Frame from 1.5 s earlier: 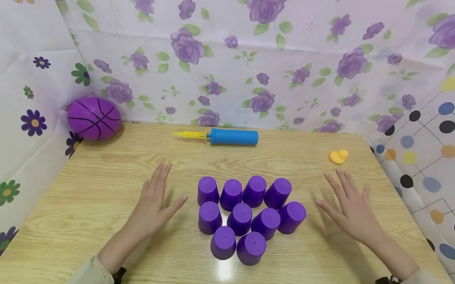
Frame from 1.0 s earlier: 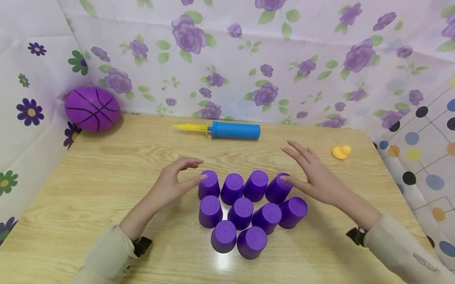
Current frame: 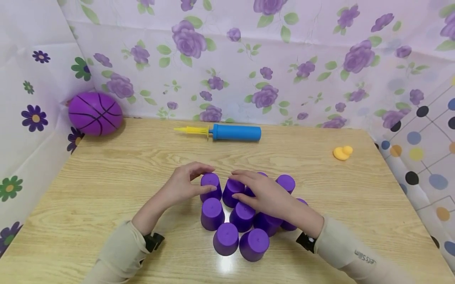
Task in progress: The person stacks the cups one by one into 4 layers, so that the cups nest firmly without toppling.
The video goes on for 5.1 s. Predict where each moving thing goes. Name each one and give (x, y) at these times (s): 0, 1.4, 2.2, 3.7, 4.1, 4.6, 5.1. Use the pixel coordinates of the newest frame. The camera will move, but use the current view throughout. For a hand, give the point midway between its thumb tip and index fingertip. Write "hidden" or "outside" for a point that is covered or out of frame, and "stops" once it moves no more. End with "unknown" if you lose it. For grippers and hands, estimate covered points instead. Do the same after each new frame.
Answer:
purple plastic cup: (210, 186) (211, 162) (208, 160) stops
purple plastic cup: (232, 192) (234, 192) (234, 192) (238, 173) (246, 155) (234, 157) (229, 159)
left hand: (213, 178) (210, 154) (207, 152) (218, 200) (216, 207) stops
right hand: (229, 185) (228, 184) (231, 185) (237, 167) (246, 149) (234, 151) (227, 154)

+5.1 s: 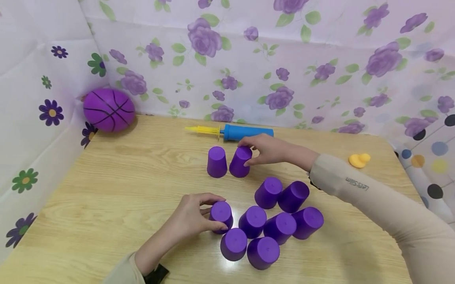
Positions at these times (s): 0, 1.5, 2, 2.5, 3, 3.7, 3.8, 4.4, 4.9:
purple plastic cup: (241, 162) (260, 171) stops
purple plastic cup: (221, 217) (226, 208) (247, 166) (269, 150) (268, 159) (265, 166) stops
left hand: (224, 213) (228, 202) (246, 160) (269, 141) (271, 153) (268, 161) stops
right hand: (239, 156) (264, 162) (290, 182) (294, 188) stops

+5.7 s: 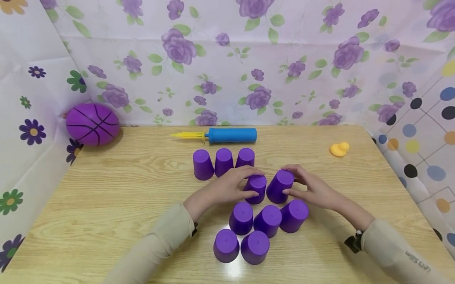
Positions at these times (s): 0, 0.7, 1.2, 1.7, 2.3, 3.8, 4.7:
purple plastic cup: (280, 186) (272, 166) (265, 164) stops
purple plastic cup: (255, 189) (251, 189) (250, 190) (250, 189) (240, 185) (207, 143) (212, 143)
left hand: (257, 183) (250, 185) (249, 186) (249, 186) (239, 180) (205, 134) (209, 133)
right hand: (279, 179) (270, 159) (263, 157) (265, 157) (281, 167) (290, 212) (290, 213)

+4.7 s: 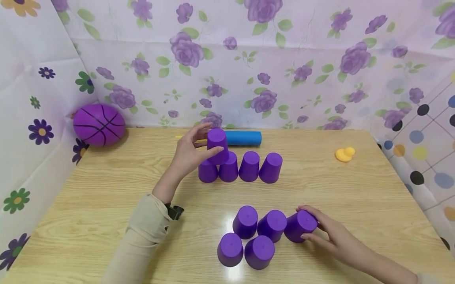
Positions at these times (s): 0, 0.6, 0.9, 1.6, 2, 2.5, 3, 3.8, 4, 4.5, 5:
purple plastic cup: (301, 226) (300, 227) (303, 223) (299, 180) (275, 151) (255, 139) (239, 144) (236, 146) (237, 145) (235, 147) (243, 154)
left hand: (215, 136) (204, 134) (199, 143) (248, 206) (251, 214) (253, 217) (252, 220) stops
right hand: (296, 217) (295, 219) (299, 216) (296, 179) (274, 149) (253, 132) (238, 137) (235, 139) (235, 138) (236, 138) (248, 138)

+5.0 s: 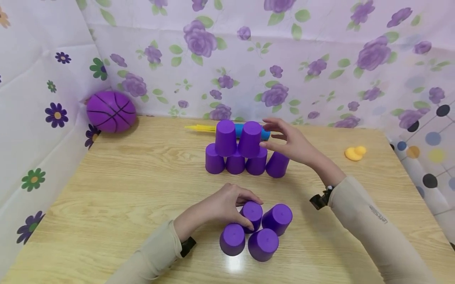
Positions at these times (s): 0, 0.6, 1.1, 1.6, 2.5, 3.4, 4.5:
purple plastic cup: (251, 216) (251, 205) (260, 177) (272, 146) (280, 138) (276, 141) (274, 143)
left hand: (255, 214) (256, 202) (258, 173) (272, 144) (286, 129) (281, 133) (257, 136)
right hand: (259, 132) (278, 161) (277, 198) (274, 213) stops

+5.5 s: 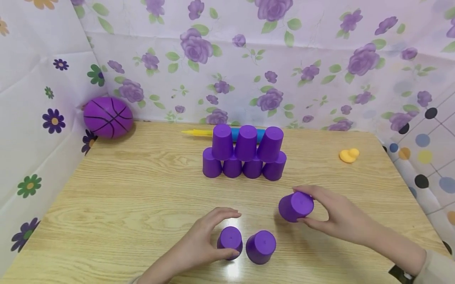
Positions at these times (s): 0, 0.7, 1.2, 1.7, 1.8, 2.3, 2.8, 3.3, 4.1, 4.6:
purple plastic cup: (296, 207) (293, 159) (280, 124) (268, 113) (266, 114) (263, 116) stops
left hand: (237, 231) (237, 237) (236, 239) stops
right hand: (293, 204) (288, 161) (279, 123) (264, 107) (263, 107) (259, 108) (260, 109) (289, 106) (268, 191) (256, 235)

